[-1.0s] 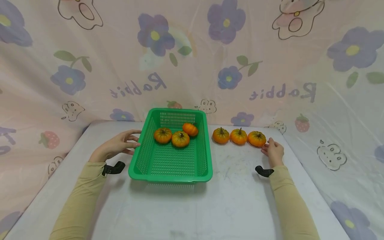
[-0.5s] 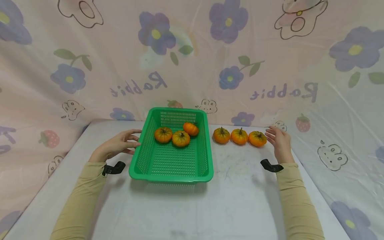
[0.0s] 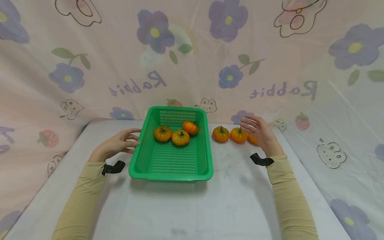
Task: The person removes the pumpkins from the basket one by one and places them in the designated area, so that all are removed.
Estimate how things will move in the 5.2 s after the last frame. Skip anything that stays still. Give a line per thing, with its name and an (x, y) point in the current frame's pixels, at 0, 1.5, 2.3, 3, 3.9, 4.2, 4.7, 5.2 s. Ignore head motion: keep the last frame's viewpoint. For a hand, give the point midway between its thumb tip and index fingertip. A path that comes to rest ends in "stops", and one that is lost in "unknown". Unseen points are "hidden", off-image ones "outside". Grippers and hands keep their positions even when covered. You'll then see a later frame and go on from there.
small yellow-orange pumpkin: (181, 138) (181, 138) (181, 138) (181, 138) (179, 141) (178, 142) (176, 145) (175, 147)
right hand: (251, 115) (199, 120) (185, 122) (181, 124) (180, 126) (178, 130) (178, 141) (177, 144)

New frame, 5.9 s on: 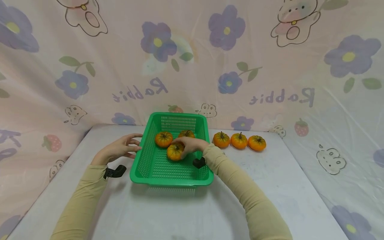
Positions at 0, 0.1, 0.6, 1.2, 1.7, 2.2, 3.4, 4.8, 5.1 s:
small yellow-orange pumpkin: (175, 153) (175, 153) (175, 153) (176, 152) (181, 144) (192, 138) (222, 145) (226, 157) (226, 157)
right hand: (177, 151) (177, 151) (177, 152) (178, 151) (183, 144) (194, 138) (226, 145) (229, 157) (229, 156)

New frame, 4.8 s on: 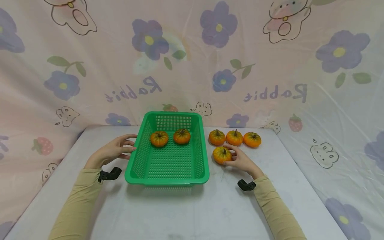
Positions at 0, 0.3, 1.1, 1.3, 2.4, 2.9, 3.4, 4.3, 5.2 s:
right hand: (225, 155) (225, 154) (227, 152) (230, 147) (211, 129) (199, 125) (189, 124) (179, 122) (180, 119)

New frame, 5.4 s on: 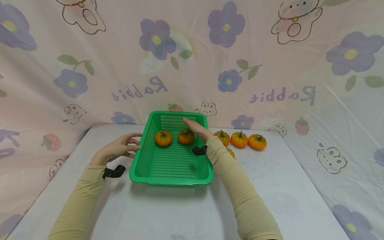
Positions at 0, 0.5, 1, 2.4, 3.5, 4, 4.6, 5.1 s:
small orange pumpkin: (186, 137) (185, 140) (184, 145) (180, 148) (181, 141) (191, 138) (216, 137) (234, 140)
right hand: (185, 119) (181, 126) (183, 141) (182, 147) (181, 140) (192, 136) (218, 136) (237, 140)

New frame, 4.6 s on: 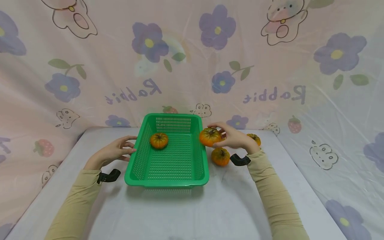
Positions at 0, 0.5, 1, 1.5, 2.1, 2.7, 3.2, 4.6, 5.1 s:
small orange pumpkin: (210, 137) (229, 140) (237, 149) (240, 153) stops
right hand: (213, 136) (231, 140) (240, 149) (243, 153) (242, 154) (243, 154) (246, 146) (194, 130) (177, 125)

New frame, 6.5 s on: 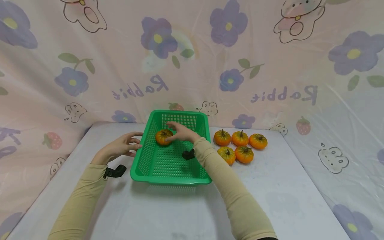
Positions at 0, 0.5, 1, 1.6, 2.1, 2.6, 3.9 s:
small orange pumpkin: (164, 137) (164, 138) (164, 138) (163, 141) (162, 145) (165, 137) (216, 120)
right hand: (167, 131) (169, 129) (170, 132) (168, 137) (166, 140) (169, 134) (223, 118)

